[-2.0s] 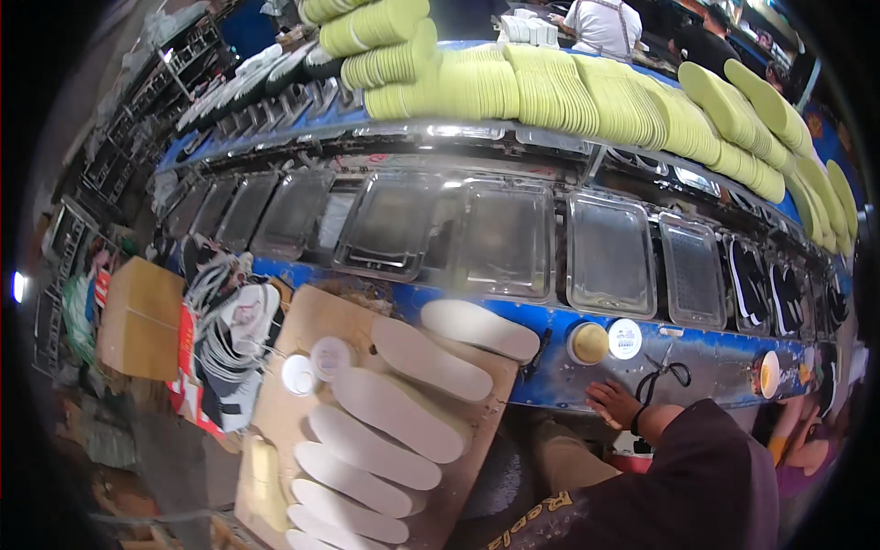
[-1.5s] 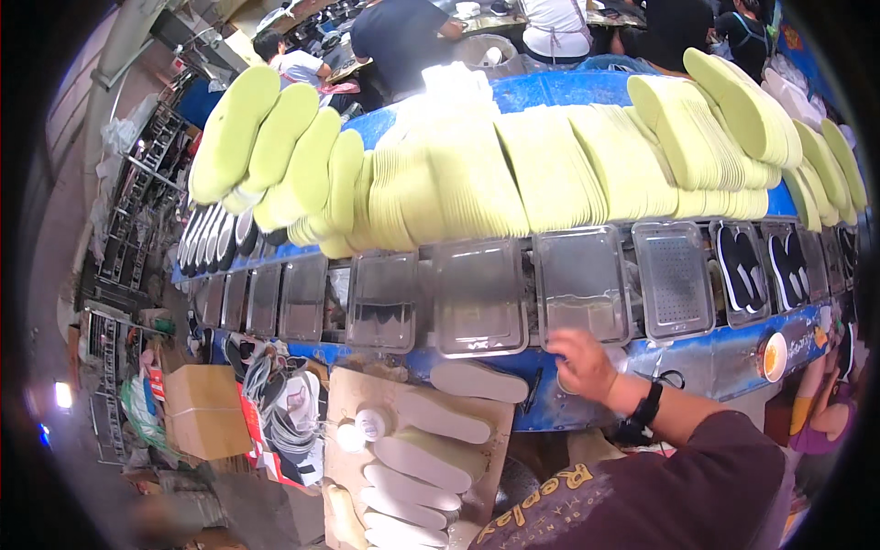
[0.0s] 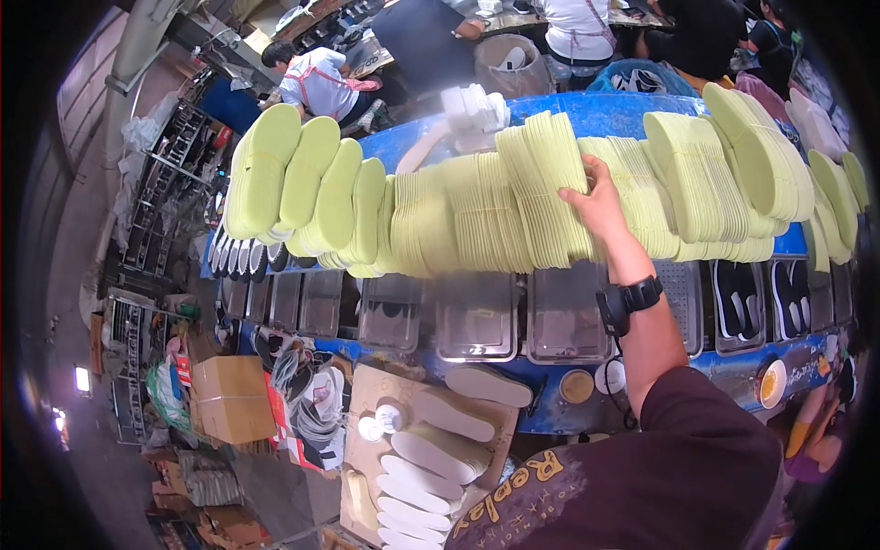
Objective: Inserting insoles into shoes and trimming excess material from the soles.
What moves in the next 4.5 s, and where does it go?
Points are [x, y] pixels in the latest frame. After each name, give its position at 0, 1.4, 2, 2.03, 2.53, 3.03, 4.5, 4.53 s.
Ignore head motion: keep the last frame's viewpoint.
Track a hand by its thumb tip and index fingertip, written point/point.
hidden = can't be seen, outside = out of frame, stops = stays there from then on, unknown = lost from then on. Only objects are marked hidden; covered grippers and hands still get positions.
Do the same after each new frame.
stack of green insoles: [550, 188] [511, 161] stops
pair of black slip-on shoes: [736, 298] [736, 298] [736, 298] [736, 298] [736, 298] [736, 298] [681, 325] [673, 335]
left hand: [461, 459]/[459, 457] [454, 479]/[453, 479] [464, 489]/[466, 488] [464, 489]/[466, 488] [461, 513]/[462, 510] [497, 546]/[497, 544] [564, 517]/[565, 516] [563, 518]/[565, 517]
right hand: [558, 191]/[581, 159] [528, 312]/[523, 296] [618, 489]/[620, 487] [617, 489]/[619, 486] [614, 471]/[616, 464] [613, 485]/[617, 470] [678, 341]/[690, 328] [669, 349]/[682, 337]

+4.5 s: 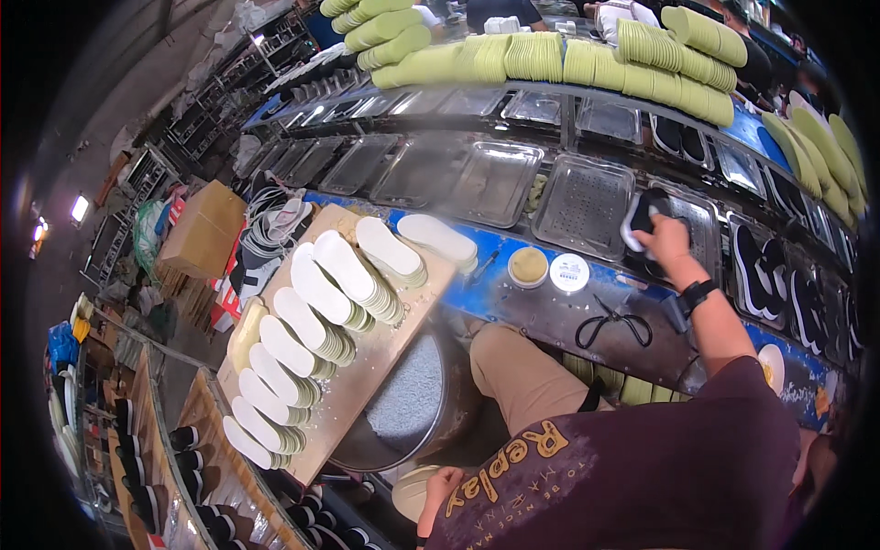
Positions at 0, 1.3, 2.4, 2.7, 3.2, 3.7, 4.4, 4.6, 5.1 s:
black scissors: [612, 320] [599, 322] [623, 328] [594, 324] [439, 428] [436, 428] [444, 441] stops
pair of black slip-on shoes: [645, 223] [394, 411] [385, 452] [389, 452] [386, 459] [405, 476] [370, 462] stops
left hand: [458, 471]/[461, 473] [400, 409]/[399, 423] [381, 474]/[375, 469] [383, 475]/[378, 470] [378, 488]/[373, 478] [394, 499]/[389, 488] [374, 463]/[378, 453] stops
right hand: [639, 235]/[655, 227] [620, 332]/[616, 322] [630, 341]/[641, 316] [610, 336]/[610, 323] [466, 437]/[467, 406] [453, 436]/[467, 411] [469, 452]/[473, 424] [465, 457]/[468, 427] [470, 452]/[474, 423]

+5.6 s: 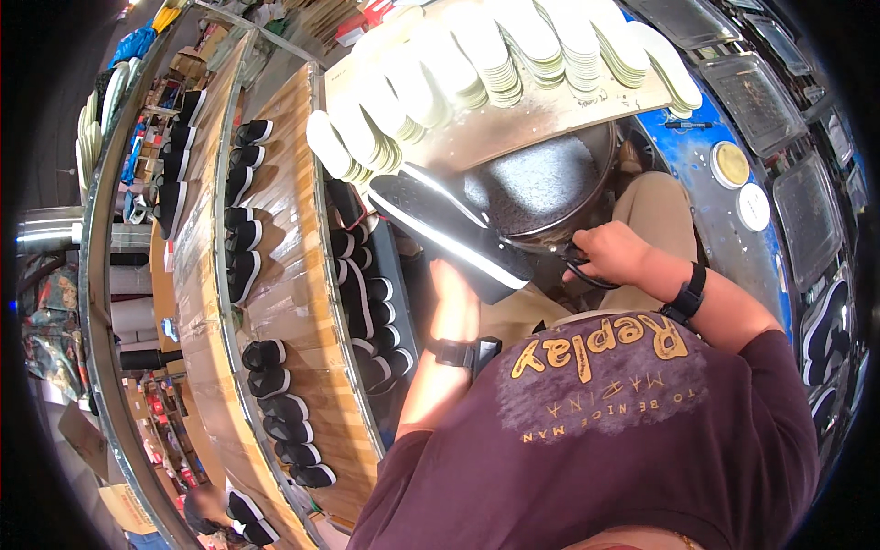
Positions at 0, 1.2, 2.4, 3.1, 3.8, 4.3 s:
black scissors: [561, 252] [611, 203] [634, 210] [813, 298] [674, 213] [515, 258]
pair of black slip-on shoes: [447, 228] [484, 199] [272, 361] hidden hidden hidden
pair of black slip-on shoes: [825, 333] [825, 333] [825, 333] [839, 294] [801, 247] [502, 197]
left hand: [449, 233]/[457, 225] [497, 225]/[486, 218] [275, 371]/[259, 371] [517, 219]/[516, 217] [530, 225]/[539, 231] [466, 244]/[475, 240]
right hand: [568, 281]/[590, 252] [600, 217]/[625, 204] [636, 228]/[649, 219] [806, 315]/[813, 313] [690, 236]/[702, 225] [531, 274]/[532, 250]

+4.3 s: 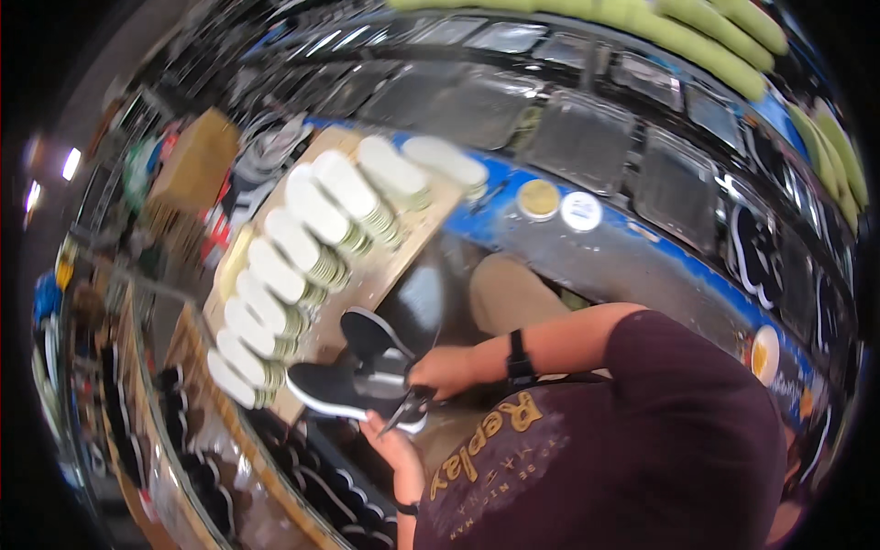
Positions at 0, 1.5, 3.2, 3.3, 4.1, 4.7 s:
black scissors: [407, 406] [403, 341] hidden hidden hidden hidden
pair of black slip-on shoes: [357, 374] [388, 398] [390, 340] stops
white and green insole: hidden hidden hidden hidden [251, 231] [372, 391]
white and green insole: hidden hidden hidden hidden [322, 173] [402, 345]
left hand: [369, 415]/[375, 407] [387, 405]/[392, 400] [360, 312]/[357, 310] [352, 297]/[349, 296] [253, 274]/[251, 270] [381, 425]/[377, 425]
right hand: [427, 410]/[416, 392] [413, 358]/[432, 334] [459, 225]/[458, 220] [428, 222]/[427, 215] [368, 177]/[360, 169] [435, 331]/[421, 323]

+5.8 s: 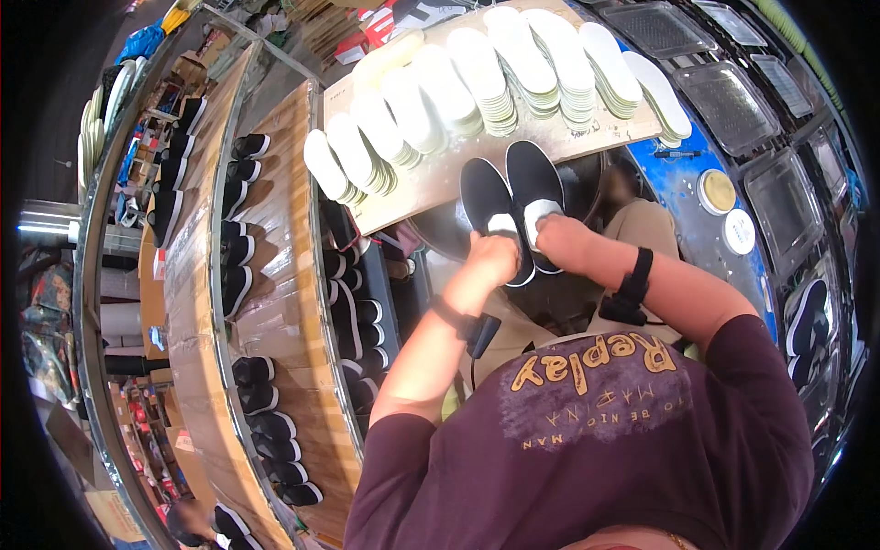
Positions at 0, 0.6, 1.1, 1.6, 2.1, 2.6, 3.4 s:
pair of black slip-on shoes: [513, 209] [513, 210] [511, 216] [268, 266] [234, 299] stops
pair of black slip-on shoes: [807, 327] [807, 327] [807, 327] [807, 327] [807, 327] [807, 327] [636, 196]
white and green insole: [502, 227] [502, 227] [506, 236] [267, 297] hidden hidden hidden
white and green insole: [542, 216] [541, 214] [549, 226] [286, 266] hidden hidden hidden
left hand: [511, 262]/[509, 268] [514, 259]/[510, 263] [560, 282]/[540, 270] [320, 294]/[299, 299] [364, 256]/[364, 251] [503, 288]/[500, 255] [517, 273]/[516, 263]
right hand: [551, 252]/[550, 248] [548, 250]/[559, 247] [602, 241]/[600, 236] [641, 256]/[642, 253] [654, 259]/[655, 256] [757, 277]/[764, 265] [651, 254]/[665, 239]

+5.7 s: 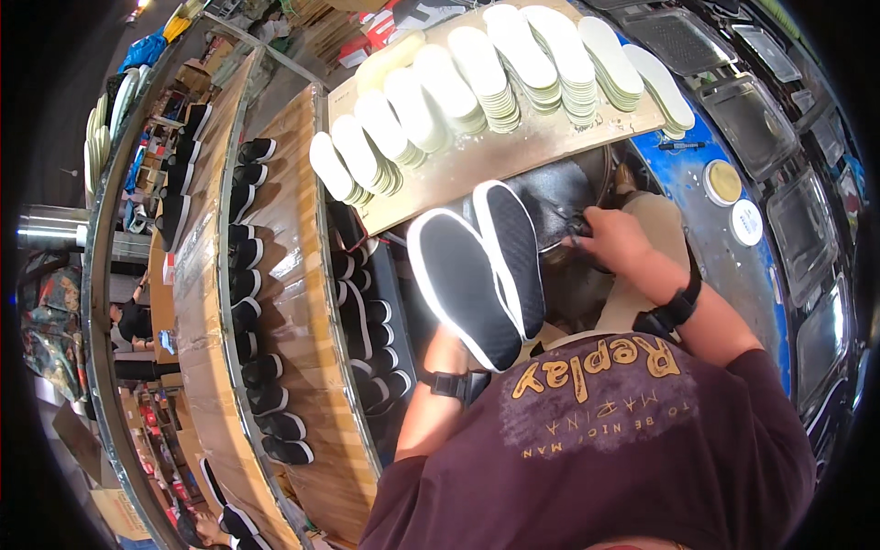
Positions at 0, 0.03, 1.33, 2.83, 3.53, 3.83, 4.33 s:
pair of black slip-on shoes: [478, 275] [470, 274] [498, 221] [498, 221] [501, 214] stops
white and green insole: [330, 165] [330, 165] [317, 154] [400, 273] [471, 239] [481, 238] [479, 234]
white and green insole: [356, 148] [356, 148] [339, 147] [473, 249] [501, 267] [509, 258] [521, 254]
left hand: [470, 270]/[494, 265] [466, 272]/[490, 267] [360, 195]/[343, 175] [480, 301]/[475, 297] [486, 259]/[487, 260] [513, 256]/[509, 260] [516, 231]/[506, 252]
right hand: [567, 244]/[591, 231] [572, 241]/[595, 230] [396, 184]/[397, 177] [565, 237]/[564, 229] [550, 301]/[542, 286] [558, 285]/[549, 268] [542, 302]/[537, 290]

